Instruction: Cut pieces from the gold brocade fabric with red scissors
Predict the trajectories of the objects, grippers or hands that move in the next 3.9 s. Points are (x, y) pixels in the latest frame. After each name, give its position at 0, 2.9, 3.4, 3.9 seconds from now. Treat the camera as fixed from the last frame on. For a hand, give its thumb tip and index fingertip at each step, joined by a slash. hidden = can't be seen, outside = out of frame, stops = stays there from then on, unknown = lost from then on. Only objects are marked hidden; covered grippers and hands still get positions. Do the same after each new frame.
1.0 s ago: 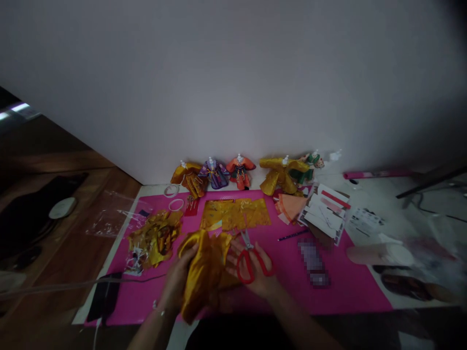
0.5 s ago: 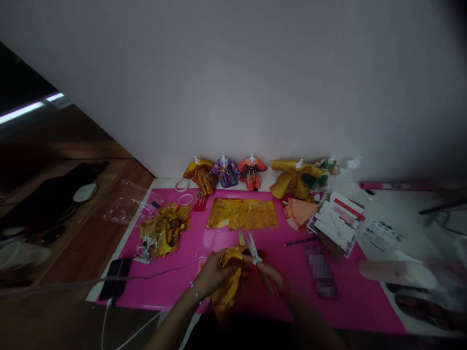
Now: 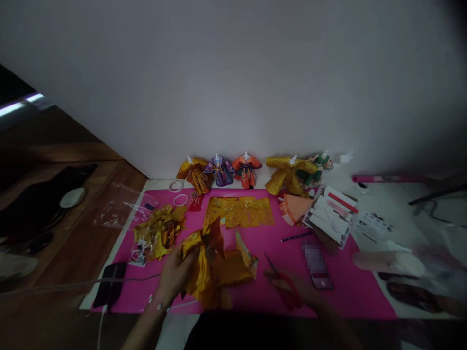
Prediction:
red-handled scissors: (283, 285) (272, 266) stops
gold fabric remnant with cut edges: (207, 264) (236, 260) (231, 263) (229, 271)
left hand: (201, 249)/(201, 242) (267, 274)/(270, 261) (255, 285)/(256, 281) (300, 322)/(288, 275)

